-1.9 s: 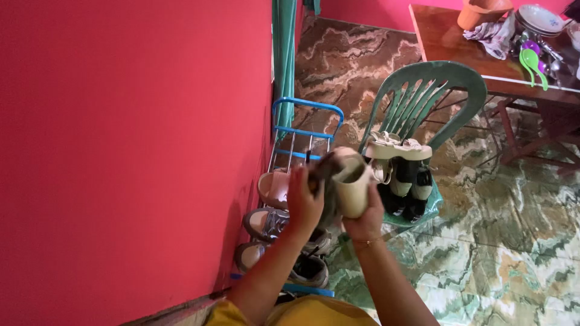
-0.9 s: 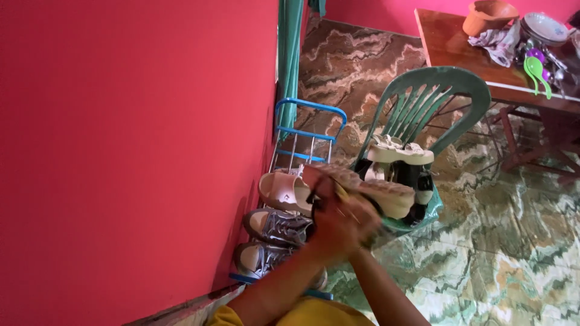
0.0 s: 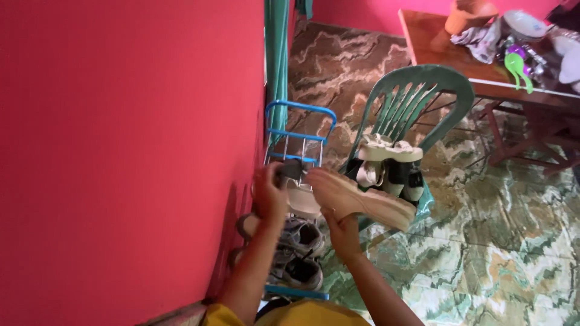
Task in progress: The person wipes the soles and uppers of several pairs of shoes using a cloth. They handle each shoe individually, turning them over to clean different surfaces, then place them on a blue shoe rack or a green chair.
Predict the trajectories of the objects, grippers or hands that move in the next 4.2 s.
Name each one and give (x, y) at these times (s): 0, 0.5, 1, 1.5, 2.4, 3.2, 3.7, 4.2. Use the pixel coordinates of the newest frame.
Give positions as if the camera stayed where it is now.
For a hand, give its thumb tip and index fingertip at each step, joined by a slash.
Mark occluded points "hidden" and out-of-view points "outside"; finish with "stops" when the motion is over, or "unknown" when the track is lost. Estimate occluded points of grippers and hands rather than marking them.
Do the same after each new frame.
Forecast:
beige platform slide sandal: (360, 199) (363, 197) (352, 184) (355, 240) (374, 246) (383, 178) (377, 180) (349, 160)
dark grey and yellow cloth: (290, 172) (321, 168) (308, 198) (336, 200) (341, 199) (328, 195) (330, 196) (372, 175)
left hand: (298, 177)/(289, 166) (317, 187)/(315, 161) (297, 185)/(306, 179) (323, 199)/(323, 188) (330, 210)/(330, 191) (327, 193)/(324, 183) (336, 187)/(327, 176) (364, 195)/(367, 182)
right hand: (325, 209)/(330, 215) (328, 211)/(323, 208) (340, 222)/(344, 193) (358, 201)/(355, 220) (377, 214)/(372, 218) (387, 181)/(369, 152) (379, 179)/(369, 172) (395, 181)/(380, 179)

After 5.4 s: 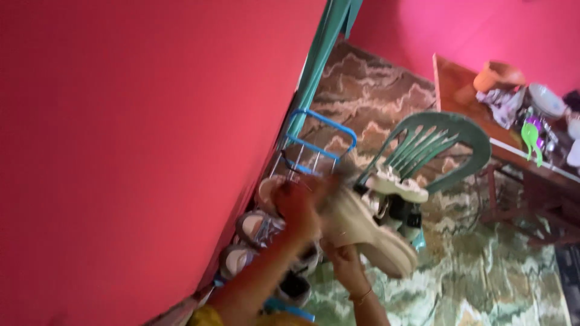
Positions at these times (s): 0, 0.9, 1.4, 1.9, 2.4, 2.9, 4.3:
beige platform slide sandal: (364, 231) (364, 234) (361, 231) (356, 219) (351, 224) (374, 220) (379, 214)
dark grey and yellow cloth: (333, 183) (322, 171) (337, 185) (368, 235) (346, 241) (361, 237) (310, 169)
left hand: (334, 197)/(333, 191) (325, 192)/(318, 177) (332, 199)/(316, 185) (358, 233)/(361, 223) (338, 231)/(342, 231) (345, 251)/(357, 233) (308, 166)/(301, 159)
right hand: (329, 247)/(326, 237) (339, 252)/(337, 253) (350, 231)/(340, 219) (350, 251)/(353, 231) (379, 238)/(365, 228) (407, 229)/(396, 217) (346, 222)/(352, 212)

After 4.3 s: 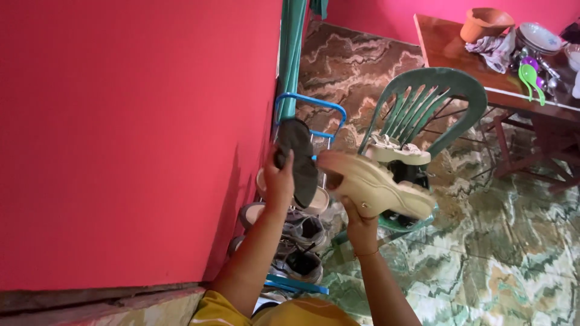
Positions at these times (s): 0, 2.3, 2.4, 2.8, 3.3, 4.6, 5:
beige platform slide sandal: (373, 187) (373, 210) (381, 212) (371, 196) (378, 192) (434, 182) (453, 184)
dark grey and yellow cloth: (297, 158) (348, 186) (363, 194) (369, 196) (376, 187) (338, 184) (326, 197)
left hand: (294, 155)/(287, 150) (366, 199)/(371, 191) (366, 207)/(372, 199) (371, 209)/(382, 205) (365, 211)/(380, 198) (335, 195)/(340, 176) (322, 186)/(329, 180)
right hand: (343, 201)/(347, 191) (367, 218)/(362, 213) (403, 207)/(371, 215) (420, 213)/(370, 183) (413, 197)/(397, 187) (447, 188)/(430, 180) (452, 198)/(435, 187)

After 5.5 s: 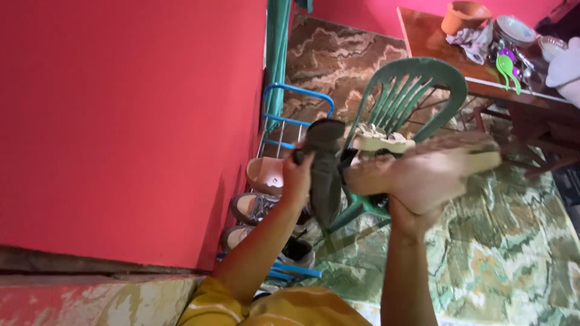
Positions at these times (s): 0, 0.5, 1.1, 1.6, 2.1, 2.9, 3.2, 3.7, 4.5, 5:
beige platform slide sandal: (424, 172) (382, 169) (370, 187) (373, 194) (357, 186) (355, 194) (372, 193) (361, 203) (366, 195) (359, 197)
dark grey and yellow cloth: (324, 168) (326, 169) (323, 152) (316, 148) (387, 207) (312, 163) (360, 179) (331, 174) (320, 163) (314, 158)
left hand: (318, 159)/(311, 151) (320, 152)/(319, 153) (314, 164)/(310, 155) (308, 171)/(319, 141) (338, 216)/(337, 210) (324, 156)/(322, 155) (389, 211)/(390, 185) (336, 187)/(336, 179) (322, 173)/(321, 159) (318, 173)/(317, 154)
right hand: (441, 180)/(425, 167) (409, 180)/(400, 179) (326, 192)/(339, 181) (331, 190)/(343, 185) (325, 201)/(336, 200) (322, 212)/(320, 214) (323, 218)/(322, 220) (322, 217)/(324, 219) (329, 211)/(336, 225) (331, 212)/(331, 209)

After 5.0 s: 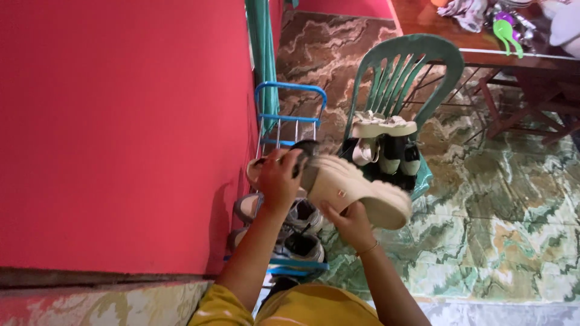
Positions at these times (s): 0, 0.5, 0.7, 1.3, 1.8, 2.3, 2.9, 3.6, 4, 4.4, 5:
beige platform slide sandal: (353, 190) (353, 191) (353, 189) (359, 194) (350, 185) (351, 186) (347, 166) (331, 176) (338, 181) (398, 165) (418, 174)
dark grey and yellow cloth: (304, 156) (304, 161) (326, 183) (326, 178) (332, 167) (323, 157) (321, 162) (331, 183) (294, 145) (352, 207) (347, 200)
left hand: (309, 170)/(306, 152) (309, 166)/(305, 155) (349, 188)/(350, 174) (327, 184)/(338, 168) (322, 169)/(319, 166) (315, 170)/(315, 153) (316, 177)/(310, 152) (340, 187)/(337, 173) (307, 149)/(298, 141) (359, 210)/(358, 198) (349, 209)/(346, 188)
right hand: (327, 209)/(328, 205) (326, 212)/(326, 208) (331, 220)/(339, 227) (317, 211)/(320, 209) (306, 207)/(325, 219) (313, 205)/(320, 214) (388, 175)/(357, 160) (366, 173)/(357, 193) (371, 180)/(358, 177) (429, 177)/(417, 168) (449, 182)/(436, 174)

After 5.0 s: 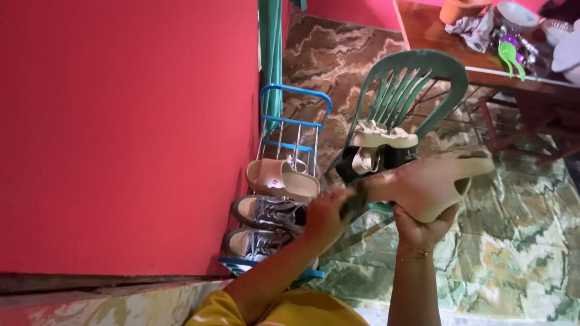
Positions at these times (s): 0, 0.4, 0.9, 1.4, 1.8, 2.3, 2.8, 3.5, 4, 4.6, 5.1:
beige platform slide sandal: (424, 183) (416, 181) (368, 178) (385, 178) (385, 179) (390, 187) (379, 195) (372, 201) (367, 191) (365, 173) (346, 179)
dark grey and yellow cloth: (352, 205) (342, 194) (322, 175) (326, 165) (318, 189) (295, 168) (276, 154) (342, 193) (341, 193) (349, 182) (327, 177)
left hand: (353, 214)/(351, 193) (342, 196)/(343, 185) (322, 152)/(303, 144) (336, 167)/(327, 153) (327, 183)/(321, 171) (305, 171)/(298, 155) (286, 162)/(280, 147) (333, 195)/(341, 186) (327, 188)/(323, 196) (345, 192)/(343, 195) (321, 177)/(321, 169)
right hand: (455, 193)/(442, 184) (440, 193)/(431, 181) (397, 184)/(383, 176) (417, 188)/(407, 178) (410, 190)/(407, 184) (364, 201)/(372, 190) (336, 213)/(346, 200) (326, 205)/(341, 215) (321, 212)/(336, 229) (330, 220)/(342, 226) (325, 215)/(334, 222)

